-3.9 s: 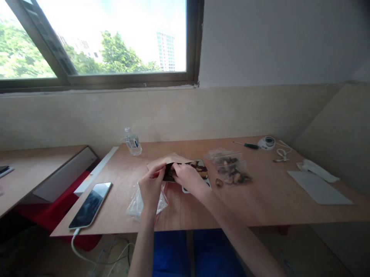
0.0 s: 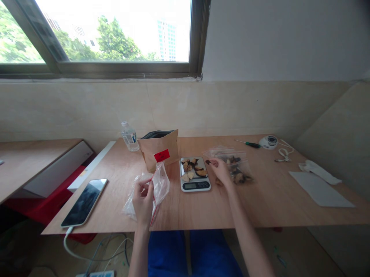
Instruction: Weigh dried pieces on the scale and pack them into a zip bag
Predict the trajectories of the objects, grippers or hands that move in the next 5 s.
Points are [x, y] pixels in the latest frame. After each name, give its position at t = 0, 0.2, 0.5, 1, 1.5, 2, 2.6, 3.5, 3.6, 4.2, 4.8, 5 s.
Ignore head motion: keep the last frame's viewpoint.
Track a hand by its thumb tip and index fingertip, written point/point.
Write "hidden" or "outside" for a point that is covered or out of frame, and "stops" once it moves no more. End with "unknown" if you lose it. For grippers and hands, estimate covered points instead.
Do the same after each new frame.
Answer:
thin dark dried sliver: [208, 162] [211, 164] [212, 167] [212, 171] [212, 172] [213, 172] hidden hidden hidden hidden [215, 174] [215, 174]
right hand: [211, 163]/[209, 161] [215, 165]/[212, 163] [217, 169]/[212, 166] [217, 172]/[212, 170] [216, 178]/[213, 173] [217, 179]/[214, 173] [205, 160]/[204, 158] [206, 160]/[203, 159] [208, 162]/[205, 162] [199, 168]/[199, 166] [196, 170]/[196, 169] [197, 169]/[196, 169]

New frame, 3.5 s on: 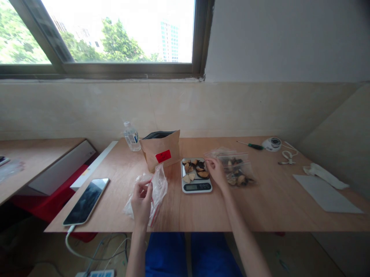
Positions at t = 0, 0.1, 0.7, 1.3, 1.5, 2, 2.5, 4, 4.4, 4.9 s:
thin dark dried sliver: hidden hidden hidden [217, 176] [217, 176] [216, 175] [215, 174] [201, 171] hidden hidden
right hand: [208, 161]/[205, 161] [210, 163]/[206, 163] [201, 169]/[201, 168] [198, 171]/[197, 170] [198, 171]/[197, 170] [204, 165]/[200, 165] [222, 177]/[220, 179] [205, 174]/[202, 172] [199, 179]/[189, 178] [213, 179]/[207, 175]

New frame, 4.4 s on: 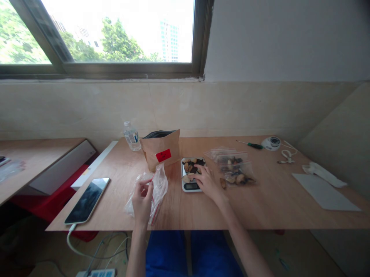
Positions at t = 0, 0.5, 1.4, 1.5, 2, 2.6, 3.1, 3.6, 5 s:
curled brown dried piece: [223, 183] [223, 183] [223, 183] [223, 183] [223, 183] [223, 183] [223, 183] [223, 183] [221, 175]
pale dried slice: [186, 178] [186, 178] [186, 178] [186, 178] [186, 178] [186, 178] [189, 175] [218, 198] [221, 197]
pale dried slice: [191, 176] [195, 175] [195, 175] [195, 175] [195, 175] [195, 175] [207, 186] [223, 201] [228, 199]
left hand: [153, 183]/[152, 183] [154, 183]/[153, 183] [158, 185]/[157, 184] [157, 185]/[157, 185] [157, 185]/[156, 185] [160, 184]/[159, 184] [158, 185]/[157, 184] [160, 184]/[159, 183] [162, 190]/[163, 190]
right hand: [199, 178]/[189, 177] [213, 178]/[207, 174] [207, 175]/[203, 172] [201, 167]/[200, 165] [199, 165]/[199, 166] [197, 167]/[198, 166] [195, 177]/[197, 175] [223, 196]/[221, 194] [222, 178]/[218, 174]

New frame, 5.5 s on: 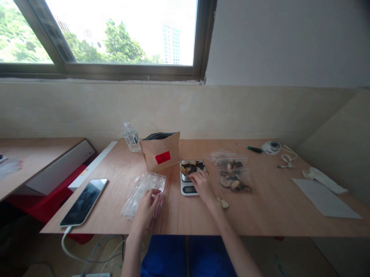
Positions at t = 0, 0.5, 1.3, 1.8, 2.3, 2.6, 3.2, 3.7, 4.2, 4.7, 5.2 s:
clear zip bag with red seal: [154, 189] [155, 188] [161, 186] [158, 185] [156, 185] [157, 186] [159, 186] [159, 187] [159, 186] [159, 187] [156, 188]
zip bag filled with dried pieces: [235, 181] [235, 181] [235, 181] [235, 181] [235, 181] [235, 181] [235, 181] [235, 181] [251, 188] [247, 190] [247, 190]
dark round dried piece: hidden hidden hidden hidden hidden hidden [202, 163] [207, 163] [212, 171] stops
left hand: [160, 193]/[161, 194] [162, 196]/[162, 195] [162, 192]/[163, 190] [155, 189]/[156, 187] [155, 189]/[155, 187] [155, 189]/[155, 187] [156, 190]/[156, 188] [157, 190]/[157, 189] [156, 191]/[157, 189] [156, 191]/[157, 189] [152, 191]/[153, 190]
right hand: [193, 177]/[189, 178] [215, 196]/[213, 193] [216, 195]/[213, 192] [202, 176]/[198, 173] [198, 171]/[195, 170] [195, 172]/[196, 171] [203, 165]/[202, 160] [207, 162]/[208, 161] [213, 170]/[212, 169] [223, 203]/[221, 200] [218, 192]/[213, 190]

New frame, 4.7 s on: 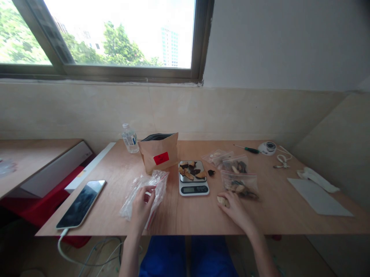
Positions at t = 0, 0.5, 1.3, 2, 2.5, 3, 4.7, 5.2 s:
pale dried slice: [221, 200] [215, 198] [198, 164] stops
dark round dried piece: [211, 173] [211, 173] [211, 173] [212, 174] [212, 172] hidden hidden [201, 173]
orange-brown dried slice: [201, 175] [201, 175] [201, 175] [201, 175] [201, 175] [202, 175] [224, 193] [224, 193]
right hand: [221, 203]/[219, 200] [216, 192]/[211, 190] [204, 161]/[203, 160] [210, 175]/[210, 171] [212, 173]/[210, 169] [203, 178]/[204, 173] unknown

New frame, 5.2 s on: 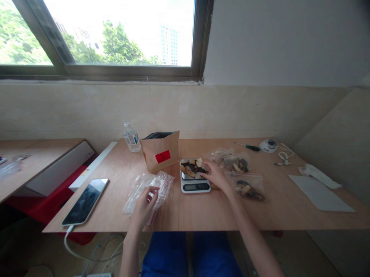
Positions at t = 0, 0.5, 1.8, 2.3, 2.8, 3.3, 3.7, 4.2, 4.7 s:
clear zip bag with red seal: [163, 187] [164, 187] [183, 177] [173, 172] [180, 176] [178, 178] [179, 179] [180, 181] [175, 182]
dark round dried piece: [202, 171] [201, 171] [201, 171] hidden hidden hidden hidden [180, 178] [175, 185]
left hand: [157, 192]/[159, 191] [159, 192]/[162, 190] [179, 185]/[179, 182] [164, 177]/[163, 178] [175, 172]/[173, 175] [171, 175]/[170, 179] [172, 175]/[170, 180] [174, 175]/[173, 179] [167, 177]/[167, 180]
right hand: [201, 172]/[202, 163] [208, 174]/[205, 171] [187, 186]/[187, 178] [201, 179]/[201, 172] [192, 174]/[195, 168] [195, 172]/[192, 172] [197, 170]/[194, 171] [186, 161]/[181, 158] [186, 173]/[188, 168]

